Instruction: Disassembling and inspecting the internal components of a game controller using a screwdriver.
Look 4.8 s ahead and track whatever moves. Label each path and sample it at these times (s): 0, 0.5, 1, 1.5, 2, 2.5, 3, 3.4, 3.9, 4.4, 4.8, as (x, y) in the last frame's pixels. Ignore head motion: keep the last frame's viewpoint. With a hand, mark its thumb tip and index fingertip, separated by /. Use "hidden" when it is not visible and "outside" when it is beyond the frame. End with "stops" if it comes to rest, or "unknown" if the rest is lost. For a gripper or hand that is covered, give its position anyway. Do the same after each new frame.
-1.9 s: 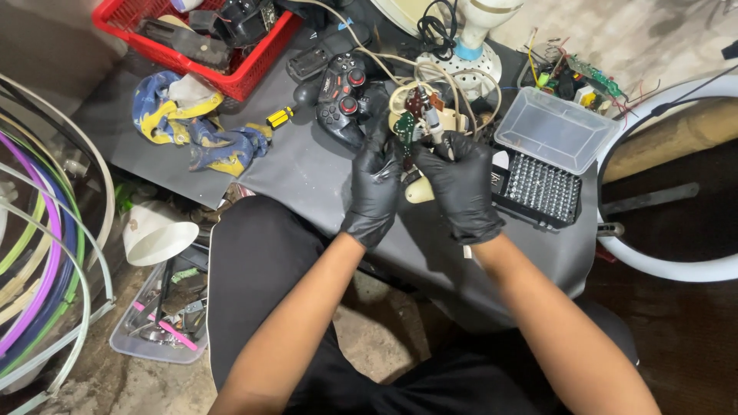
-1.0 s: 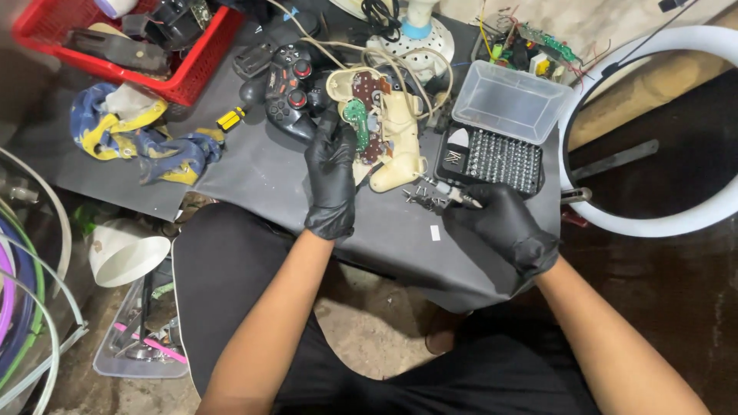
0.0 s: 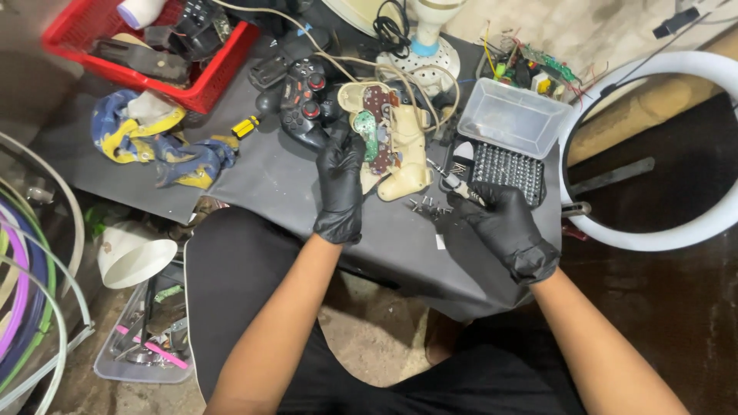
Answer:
silver precision screwdriver: (455, 184) (384, 123) (376, 122) (370, 120) (369, 121) (374, 127) (377, 130) (386, 122) (388, 120) (384, 121) (383, 124)
right hand: (449, 197)/(451, 197) (374, 136)/(382, 130) (368, 134)/(383, 111) (355, 132)/(373, 114) (356, 133)/(371, 118) (368, 137)/(372, 116) (358, 139)/(372, 138) (369, 127)/(380, 129) (365, 130)/(375, 125) (362, 128)/(379, 108) (362, 133)/(379, 116)

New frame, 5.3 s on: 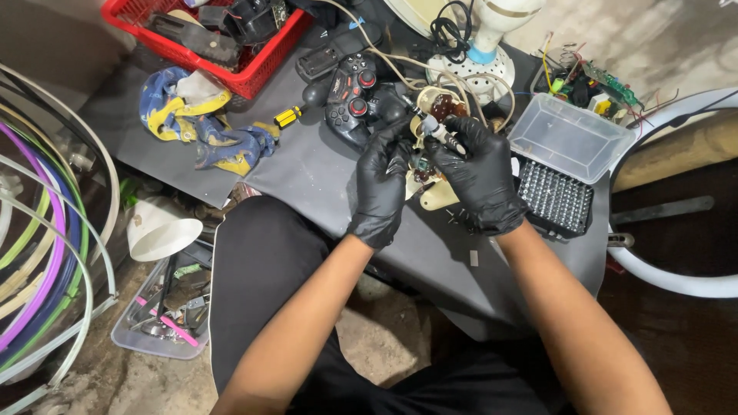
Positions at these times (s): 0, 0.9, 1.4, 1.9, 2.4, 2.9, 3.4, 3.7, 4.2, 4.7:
silver precision screwdriver: (437, 130) (461, 114) (465, 113) (476, 111) (470, 113) (465, 114) (485, 104) (484, 104) (462, 111) (472, 150)
green joystick circuit board: (421, 159) (439, 152) (443, 151) (439, 155) (437, 155) (441, 155) (443, 153) (445, 152) (430, 147) (427, 143)
gray thumbstick cap with worn brown top: hidden (441, 136) (442, 134) (432, 137) (431, 136) (437, 138) (447, 136) (449, 136) (422, 128) (417, 124)
gray thumbstick cap: hidden (433, 165) (430, 167) (428, 170) (428, 170) (435, 171) (443, 169) (449, 169) (420, 164) (417, 159)
left hand: (403, 143)/(406, 123) (409, 147)/(410, 122) (430, 147)/(426, 123) (430, 144)/(426, 127) (428, 143)/(423, 127) (429, 145)/(426, 129) (419, 144)/(425, 125) (448, 150)/(441, 116) (419, 139)/(412, 117) (416, 134)/(409, 113)
right hand: (426, 139)/(436, 122) (448, 141)/(449, 145) (450, 141)/(454, 151) (461, 144)/(460, 150) (446, 132)/(454, 150) (445, 132)/(455, 158) (466, 130)/(465, 146) (463, 132)/(459, 143) (455, 135)/(451, 151) (474, 166)/(480, 148)

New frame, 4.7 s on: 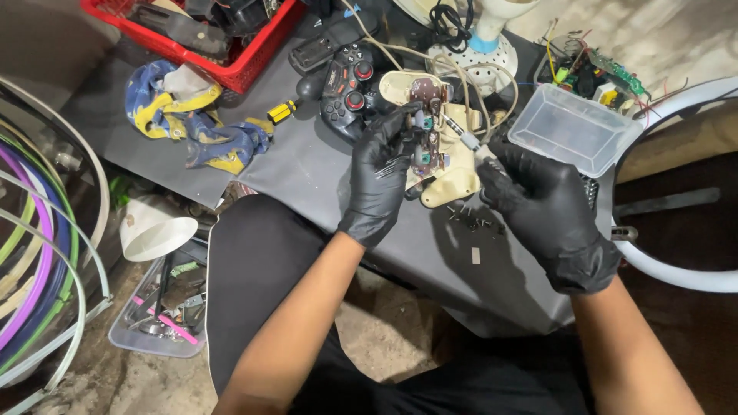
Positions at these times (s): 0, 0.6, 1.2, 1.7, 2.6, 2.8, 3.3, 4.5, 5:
silver precision screwdriver: (476, 148) (470, 166) (475, 165) (477, 173) (473, 167) (472, 164) (483, 151) (419, 217) (410, 208)
green joystick circuit board: (429, 139) (436, 143) (440, 143) (445, 149) hidden hidden (427, 143) (415, 148) (408, 153)
gray thumbstick cap with worn brown top: (419, 119) (430, 124) (436, 127) (446, 138) (458, 157) (454, 151) (409, 124) (395, 122) (379, 138)
left hand: (417, 130)/(410, 108) (426, 133)/(418, 107) (433, 138)/(430, 109) (437, 151)/(438, 127) (434, 175)/(456, 146) (429, 160)/(449, 145) (401, 135)/(401, 118) (382, 125)/(391, 120) (383, 127)/(387, 118)
right hand: (478, 164)/(485, 145) (484, 196)/(480, 165) (481, 186)/(484, 166) (485, 187)/(488, 184) (481, 201)/(479, 184) (483, 197)/(490, 175) (487, 169)/(494, 160) (428, 235)/(423, 213) (405, 218)/(417, 202)

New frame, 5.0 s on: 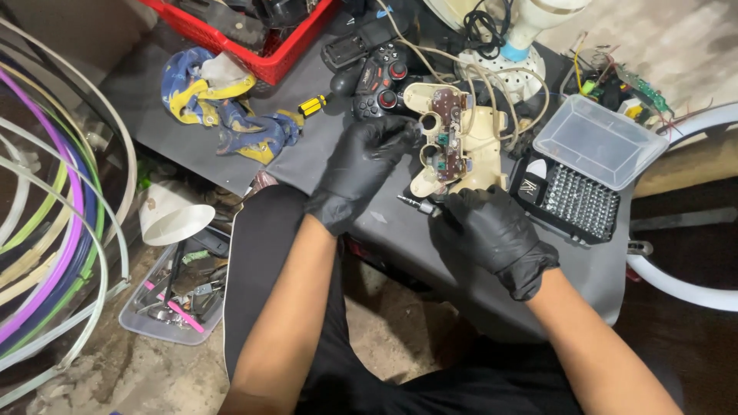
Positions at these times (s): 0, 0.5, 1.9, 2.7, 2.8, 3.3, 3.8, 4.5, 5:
silver precision screwdriver: (430, 209) (446, 217) stops
opened cream game controller: (454, 141) (449, 140) (462, 138) (463, 139) (460, 139) (456, 143) (452, 141) (457, 141) (467, 149)
green joystick circuit board: (441, 153) (441, 153) hidden (465, 151) (463, 151) (465, 150) (463, 151) (463, 151) (472, 150)
gray thumbstick cap with worn brown top: (413, 137) (378, 166) hidden hidden hidden (388, 165) (388, 165) hidden hidden
gray thumbstick cap: hidden hidden (454, 161) (427, 144) (424, 142) hidden hidden hidden hidden
left hand: (419, 126)/(423, 118) (384, 164)/(377, 165) (445, 174)/(449, 155) (418, 148)/(431, 128) (417, 147)/(430, 128) (389, 134)/(404, 122) (361, 155)/(363, 157) (439, 154)/(444, 128) (471, 136)/(478, 127)
right hand: (430, 217)/(443, 202) (453, 179)/(462, 177) (453, 137)/(452, 140) (468, 141)/(469, 150) (463, 140)/(467, 152) (461, 144)/(465, 158) (450, 141)/(454, 153) (457, 145)/(461, 157) (458, 138)/(460, 149)

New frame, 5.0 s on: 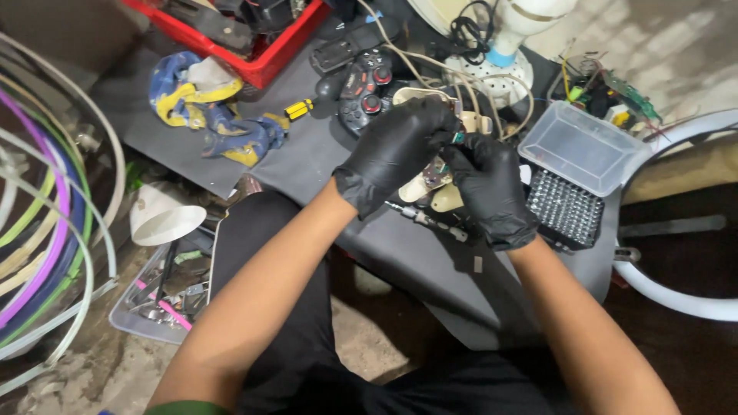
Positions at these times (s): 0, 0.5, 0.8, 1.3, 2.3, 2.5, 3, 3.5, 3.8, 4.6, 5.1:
green joystick circuit board: (449, 153) (444, 152) (442, 153) (445, 153) (444, 152) (442, 153) (443, 154) (444, 152) (445, 151) (450, 144) (452, 139)
left hand: (450, 139)/(455, 131) (444, 129)/(465, 112) (446, 133)/(462, 112) (440, 143)/(453, 124) (441, 140)/(467, 120) (441, 138)/(464, 126) (431, 148)/(465, 126) (429, 154)/(464, 125) (439, 152)/(461, 121) (448, 150)/(462, 123) (449, 142)/(460, 115)
right hand: (438, 141)/(440, 152) (438, 139)/(439, 147) (438, 142)/(442, 146) (444, 145)/(445, 146) (446, 153)/(446, 151) (447, 153)/(448, 154) (448, 155)/(447, 156) (438, 151)/(440, 152) (446, 152)/(447, 153) (428, 161)/(441, 142) (428, 155)/(448, 132)

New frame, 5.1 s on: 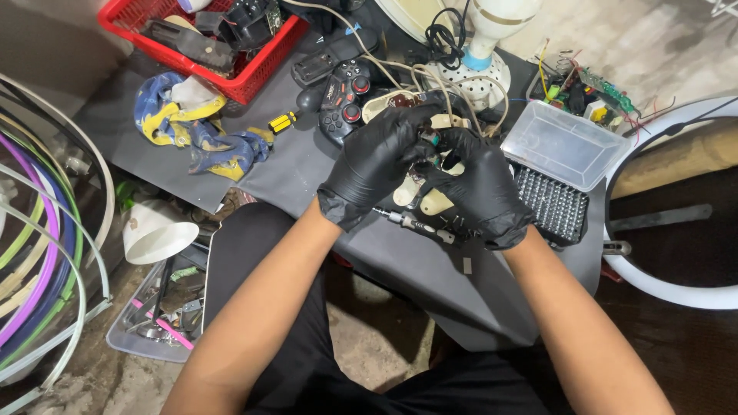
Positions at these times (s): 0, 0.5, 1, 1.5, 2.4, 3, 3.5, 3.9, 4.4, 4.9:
silver precision screwdriver: (415, 225) (415, 225) (415, 225) (415, 225) (404, 217) (471, 188) (440, 208) (463, 201) (501, 205) hidden
opened cream game controller: (421, 156) (418, 152) (417, 150) (421, 151) (423, 149) (413, 138) stops
green joystick circuit board: (430, 144) (419, 145) (402, 147) (405, 155) (405, 153) (402, 146) stops
left hand: (425, 147)/(433, 121) (411, 133)/(431, 103) (391, 140)/(420, 114) (390, 139)/(421, 114) (374, 124)/(408, 103) (461, 193)/(467, 166) (456, 189)/(462, 169) (467, 218)/(472, 206) (500, 219)/(495, 213) (502, 236)/(506, 212)
right hand: (406, 160)/(424, 137) (413, 173)/(429, 156) (433, 174)/(433, 165) (447, 194)/(444, 187) (411, 228)/(402, 206) (468, 188)/(481, 173) (449, 192)/(458, 180) (482, 189)/(485, 184) (573, 177)/(576, 177) (589, 216)/(593, 216)

